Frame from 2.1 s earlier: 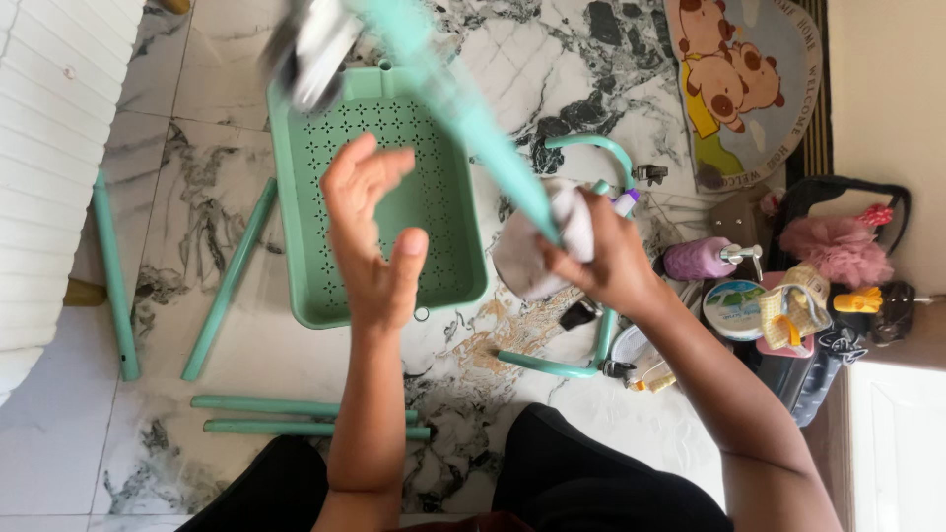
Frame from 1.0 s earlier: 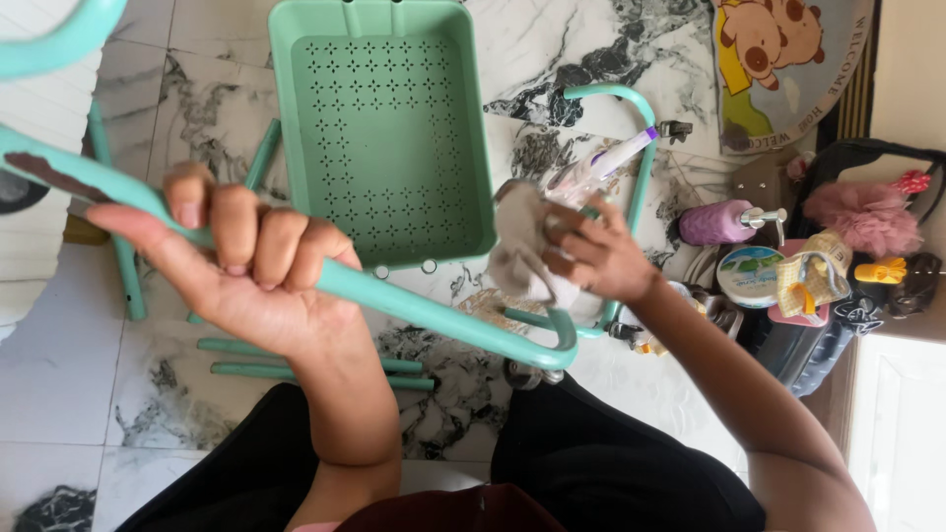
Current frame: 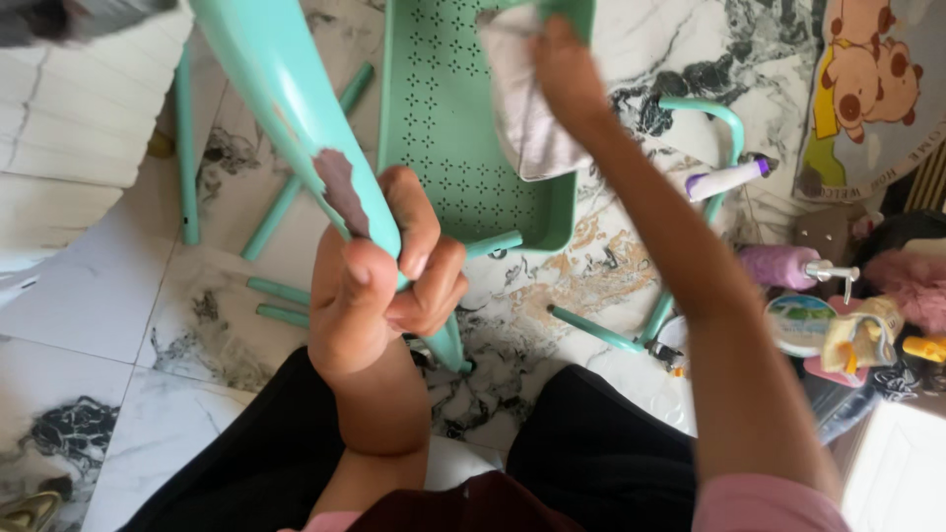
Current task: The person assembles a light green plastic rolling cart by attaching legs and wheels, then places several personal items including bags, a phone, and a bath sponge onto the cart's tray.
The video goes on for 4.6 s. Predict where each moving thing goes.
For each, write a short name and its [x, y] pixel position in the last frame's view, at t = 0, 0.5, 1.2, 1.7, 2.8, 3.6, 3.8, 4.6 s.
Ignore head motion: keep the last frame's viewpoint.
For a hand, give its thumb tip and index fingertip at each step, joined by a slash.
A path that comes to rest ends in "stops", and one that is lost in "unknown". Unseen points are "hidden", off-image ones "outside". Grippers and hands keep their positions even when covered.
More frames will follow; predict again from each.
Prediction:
light green perforated plastic tray: [473, 111] [473, 111] [473, 111] [583, 90] [619, 58] [786, 172] [778, 154] [747, 187]
green U-shaped wheeled leg with chipped paint: [377, 236] [333, 245] [308, 231] [313, 231] [343, 238] [328, 240] [325, 229] [311, 292]
whitish cleaning cloth: [529, 96] [555, 217] [608, 319] stops
left hand: [339, 268]/[402, 274] [276, 225]/[350, 247] [247, 216]/[317, 228] [248, 197]/[322, 215] [289, 204]/[355, 230] [259, 155]/[319, 229] [260, 142]/[320, 213] [252, 256]/[321, 309]
right hand: [536, 57]/[552, 50] [564, 222]/[546, 181] [588, 161]/[632, 127] [687, 137]/[707, 62] [642, 150]/[672, 117] [619, 199]/[634, 170] [610, 196]/[622, 168] [615, 184]/[621, 158]

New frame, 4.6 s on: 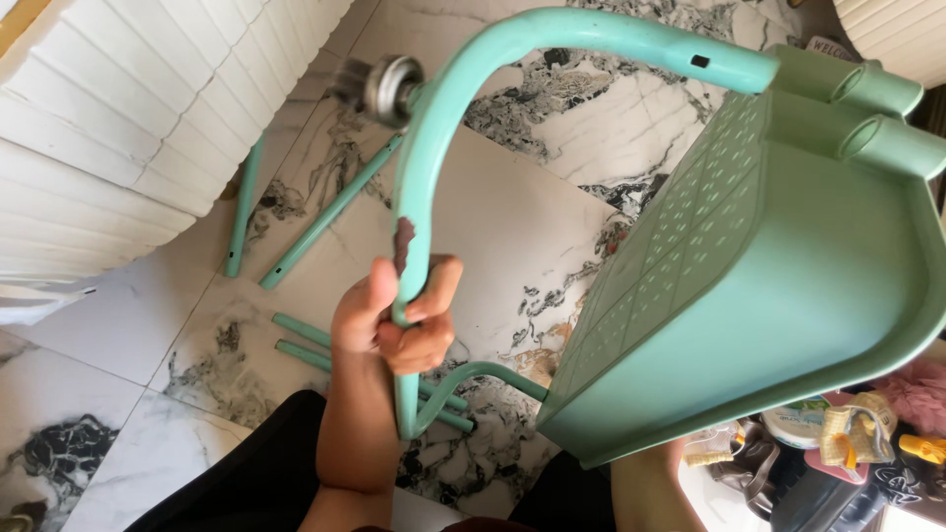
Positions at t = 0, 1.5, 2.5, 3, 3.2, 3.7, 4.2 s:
light green perforated plastic tray: [739, 266] [696, 247] [621, 238] [576, 209] [569, 203] [620, 211] [632, 196]
green U-shaped wheeled leg with chipped paint: [408, 296] [431, 302] [441, 265] [429, 212] [419, 187] [452, 180] [502, 146]
left hand: [376, 260]/[408, 313] [403, 253]/[424, 313] [429, 199]/[442, 258] [404, 110]/[421, 154] [392, 96]/[408, 125] [443, 129]/[513, 125] [493, 208]/[504, 234]
right hand: [621, 255]/[627, 233] [624, 246]/[623, 226] [628, 251]/[620, 235] [632, 249]/[600, 216] [562, 277]/[577, 243] [626, 201]/[631, 167] [658, 170]/[670, 145]

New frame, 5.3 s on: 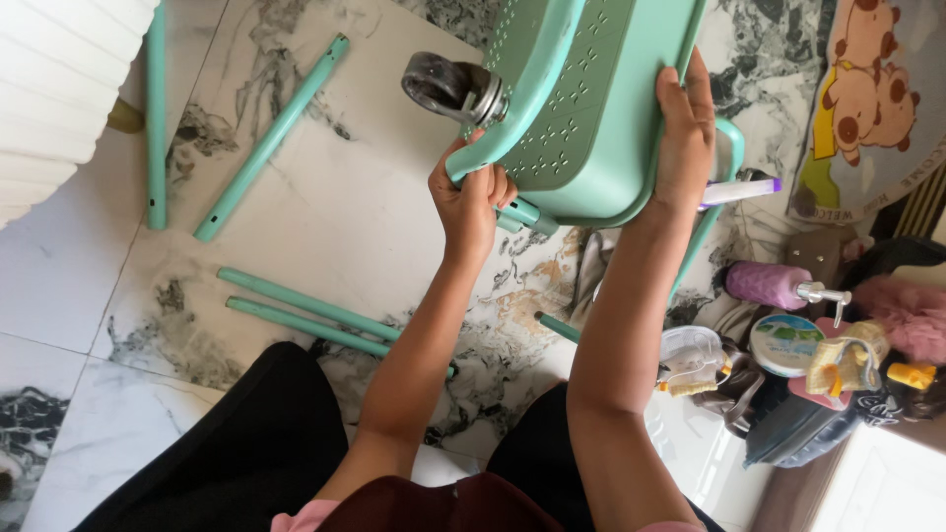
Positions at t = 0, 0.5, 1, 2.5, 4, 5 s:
light green perforated plastic tray: [599, 89] [583, 84] [607, 106] [548, 71] [542, 104] [535, 119]
green U-shaped wheeled leg with chipped paint: [547, 59] [499, 62] [453, 61] hidden [396, 86] [408, 87]
green U-shaped wheeled leg: [698, 236] [698, 236] [698, 236] [698, 236] [698, 236] [754, 267]
left hand: [479, 142]/[484, 170] [478, 162]/[494, 157] [507, 199]/[508, 201] [394, 124]/[417, 134] [400, 101]/[397, 124] [611, 254]/[601, 213]
right hand: [668, 71]/[676, 35] [652, 53]/[671, 8] [508, 106]/[541, 39] [427, 107]/[416, 110] [763, 134]/[763, 133] [709, 268]/[722, 277]

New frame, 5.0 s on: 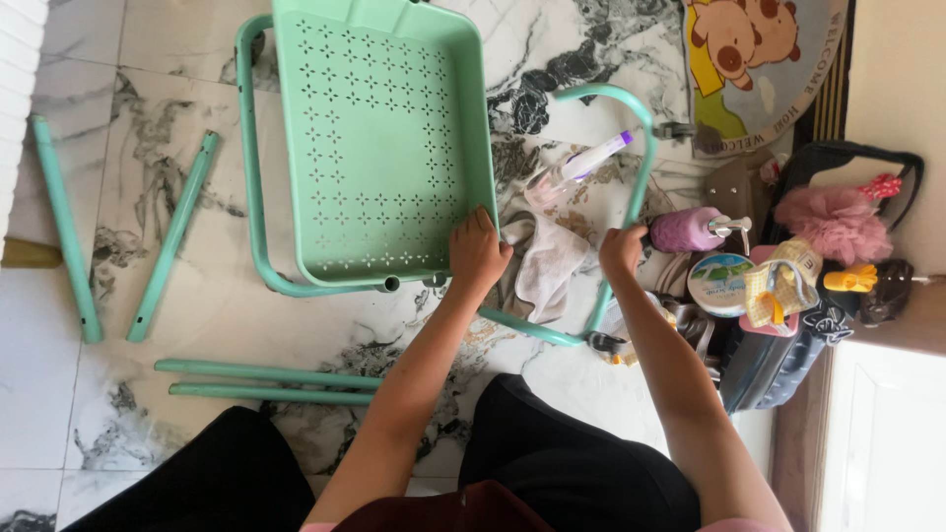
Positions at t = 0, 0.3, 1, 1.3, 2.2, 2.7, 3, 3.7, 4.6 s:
light green perforated plastic tray: [384, 145] [361, 130] [274, 64] [206, 15] outside outside outside outside outside
green U-shaped wheeled leg with chipped paint: [251, 155] [225, 112] [148, 170] [109, 199] [180, 34] [196, 42] [217, 71] [231, 84] [244, 103]
green U-shaped wheeled leg: [633, 214] [711, 198] [678, 96] [630, 42] [317, 207] [304, 169] [274, 178] [296, 172] [279, 160]
left hand: [502, 242]/[478, 208] [457, 248]/[441, 217] [263, 157]/[283, 121] [110, 55]/[138, 33] outside outside outside outside outside/[114, 18]
right hand: [614, 226]/[631, 230] [695, 191]/[684, 208] [729, 17]/[722, 15] outside [362, 223]/[382, 202] [324, 186]/[334, 155] [296, 197]/[304, 156] [327, 185]/[333, 144] [300, 181]/[312, 137]

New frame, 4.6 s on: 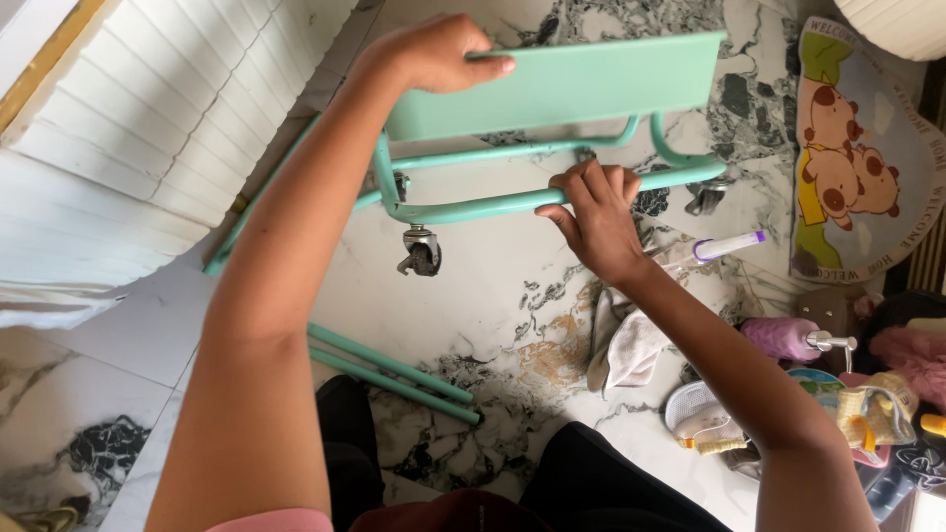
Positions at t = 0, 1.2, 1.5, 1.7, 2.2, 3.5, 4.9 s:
light green perforated plastic tray: [554, 84] [539, 126] [537, 124] [543, 121] [549, 115] [600, 79] [597, 79]
green U-shaped wheeled leg with chipped paint: [510, 151] [550, 184] [545, 192] [549, 193] [554, 206] [537, 146] [533, 151]
green U-shaped wheeled leg: [547, 197] [565, 272] [577, 285] [573, 288] [606, 257] [632, 207] [621, 198]
left hand: [512, 68]/[455, 79] [559, 106]/[509, 105] [552, 101]/[505, 101] [561, 98]/[508, 97] [567, 86]/[511, 97] [464, 105]/[456, 94] [463, 94]/[455, 83]
right hand: [537, 215]/[554, 186] [571, 258]/[564, 254] [558, 272]/[559, 274] [565, 271]/[556, 275] [604, 229]/[600, 240] [650, 184]/[639, 182] [650, 172]/[628, 177]

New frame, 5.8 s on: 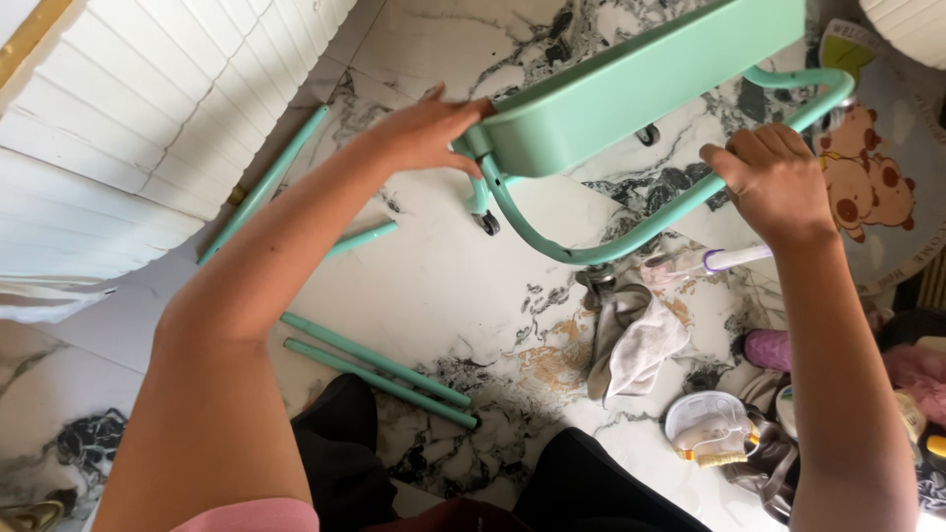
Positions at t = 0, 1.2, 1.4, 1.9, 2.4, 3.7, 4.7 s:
light green perforated plastic tray: [643, 81] [580, 126] [559, 128] [582, 133] [598, 143] [558, 117] [547, 120]
green U-shaped wheeled leg with chipped paint: [479, 199] [579, 243] [615, 150] [615, 173] [614, 276] [591, 198] [593, 189]
green U-shaped wheeled leg: [702, 189] [742, 156] [739, 142] [750, 142] [775, 149] [690, 126] [676, 128]
left hand: [478, 183]/[499, 110] [556, 206]/[546, 156] [545, 209]/[538, 167] [562, 215]/[553, 173] [579, 236]/[588, 161] [544, 176]/[534, 134] [536, 178]/[523, 147]
right hand: [725, 149]/[714, 153] [598, 210]/[589, 196] [608, 206]/[586, 197] [623, 204]/[599, 203] [621, 215]/[616, 204] [760, 175]/[844, 125] [810, 115]/[810, 82]

